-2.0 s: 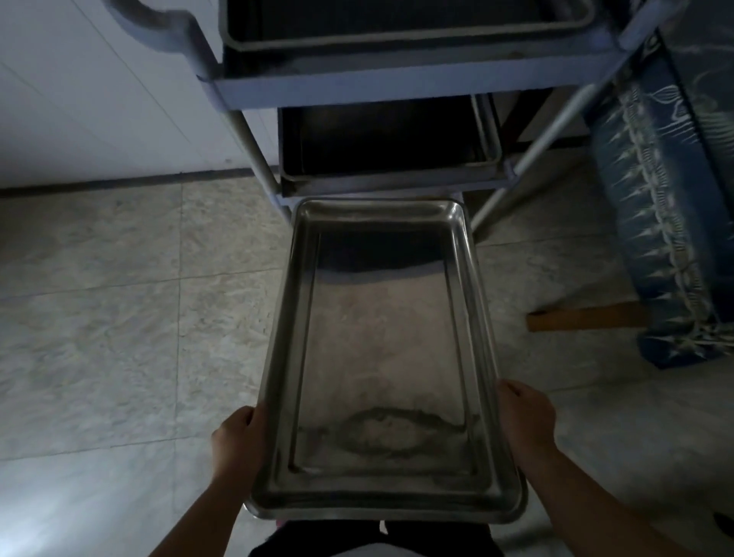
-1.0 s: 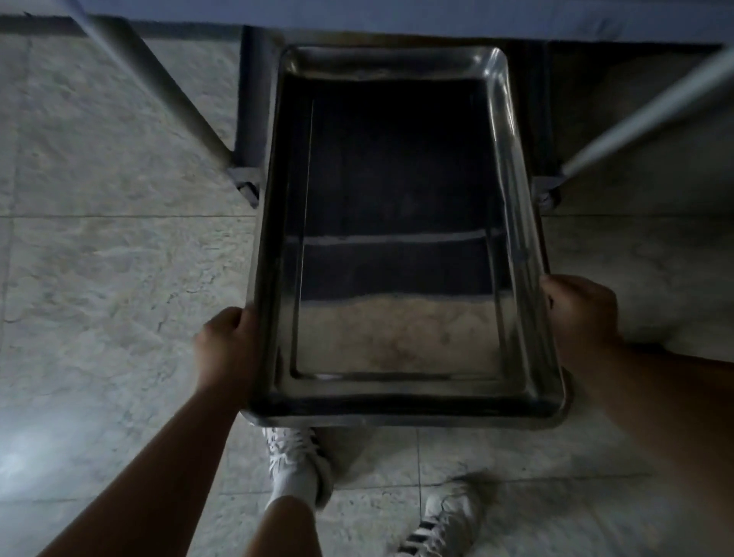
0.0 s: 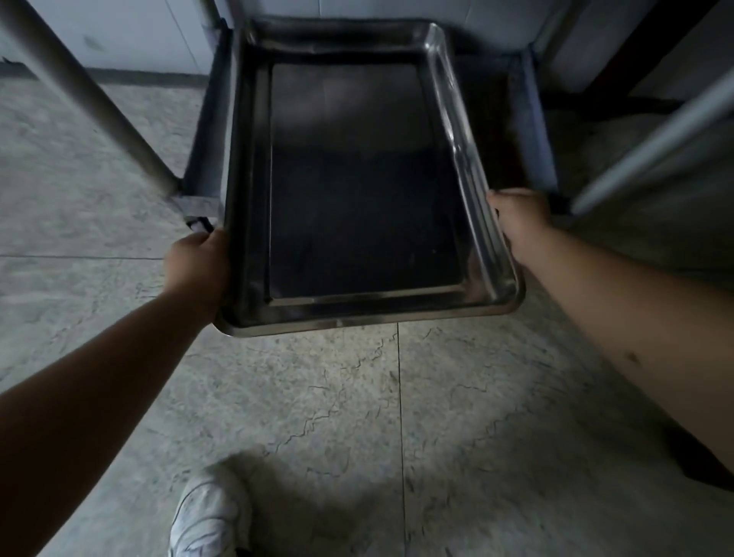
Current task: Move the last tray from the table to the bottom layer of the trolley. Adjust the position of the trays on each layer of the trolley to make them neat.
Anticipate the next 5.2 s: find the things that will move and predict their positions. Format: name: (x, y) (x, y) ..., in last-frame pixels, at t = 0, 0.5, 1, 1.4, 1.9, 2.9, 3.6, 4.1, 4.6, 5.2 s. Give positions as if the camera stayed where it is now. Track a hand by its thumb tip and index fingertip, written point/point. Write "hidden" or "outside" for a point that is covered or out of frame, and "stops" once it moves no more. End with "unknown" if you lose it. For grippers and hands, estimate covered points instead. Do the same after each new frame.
shiny steel tray: (358, 178) (347, 170) (347, 176) (349, 173) (362, 157) (373, 109) (381, 92) stops
left hand: (223, 231)/(231, 251) (219, 237)/(241, 233) (255, 249)/(273, 254) (313, 280)/(331, 285) (365, 266)/(379, 277) (384, 191)/(381, 193) (345, 233)/(338, 176) (370, 250)/(353, 192) (385, 243)/(326, 157) unknown
right hand: (483, 191)/(480, 197) (525, 219)/(514, 220) (489, 253)/(476, 265) (500, 217)/(491, 228) (432, 315)/(425, 312) (428, 249)/(459, 189) (434, 241)/(452, 170) (391, 275)/(426, 208) (404, 290)/(453, 199) unknown

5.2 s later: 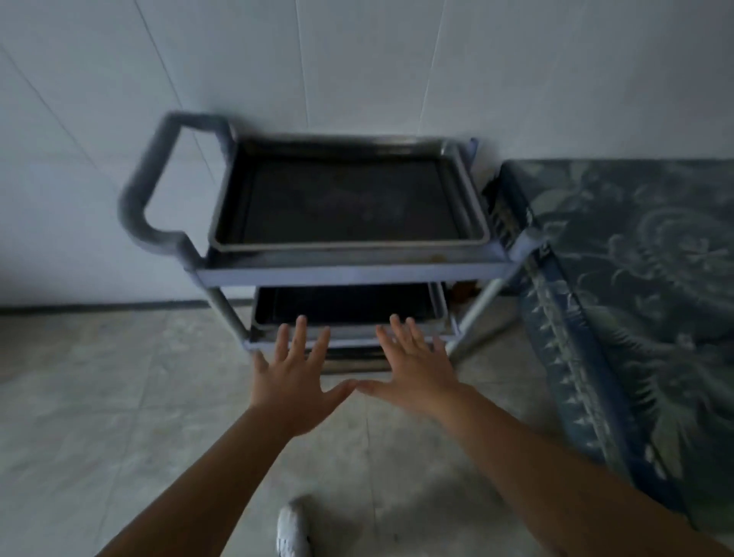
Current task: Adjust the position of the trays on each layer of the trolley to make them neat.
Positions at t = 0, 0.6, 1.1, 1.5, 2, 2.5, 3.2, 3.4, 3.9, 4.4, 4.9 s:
dark steel tray: (350, 198) (350, 198) (350, 198) (350, 198) (350, 198) (351, 214) (350, 222) (350, 222) (350, 222) (350, 222) hidden
left hand: (355, 383)/(325, 326) (301, 272)/(280, 206) (334, 273)/(310, 216) (335, 283)/(318, 230) (305, 280)/(313, 246) (303, 279)/(304, 268) (302, 296)/(296, 250) (312, 324)/(289, 271) (334, 386)/(311, 332) (321, 373)/(310, 331) (321, 344)/(314, 323)
right hand: (354, 386)/(377, 324) (329, 288)/(370, 220) (365, 275)/(387, 214) (384, 290)/(388, 232) (361, 282)/(368, 249) (361, 276)/(368, 263) (374, 315)/(378, 260) (387, 343)/(388, 285) (383, 401)/(388, 339) (357, 371)/(364, 328) (370, 347)/(370, 323)

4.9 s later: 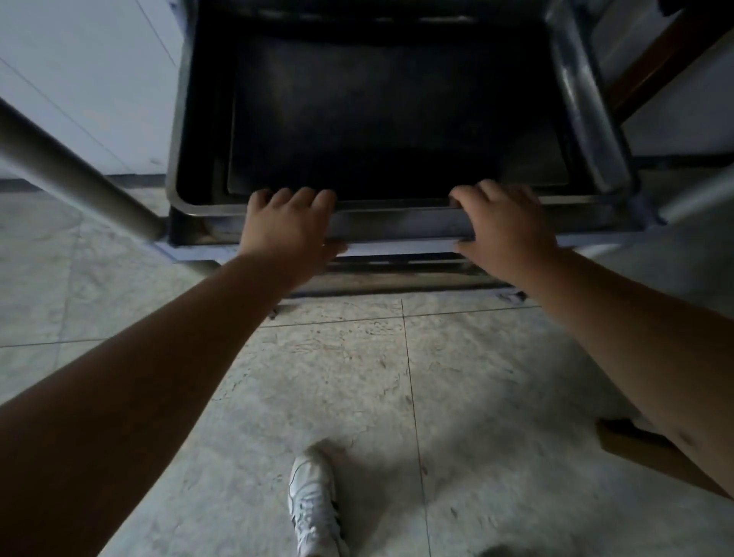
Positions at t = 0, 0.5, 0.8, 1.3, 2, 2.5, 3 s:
shiny steel tray: (396, 262) (396, 262) (396, 262) (396, 262) (396, 262) (396, 262) (377, 266)
dark steel tray: (396, 109) (413, 155) (398, 167) (394, 174) (387, 188) (387, 188) hidden
left hand: (345, 245)/(327, 196) (341, 242)/(317, 217) (344, 244)/(318, 233) (338, 242)/(315, 229) (373, 306)/(343, 259) (353, 309)/(340, 259) (340, 299)/(331, 283)
right hand: (453, 251)/(456, 196) (451, 241)/(464, 217) (447, 242)/(464, 220) (453, 247)/(463, 224) (425, 291)/(435, 243) (406, 305)/(406, 255) (410, 294)/(410, 284)

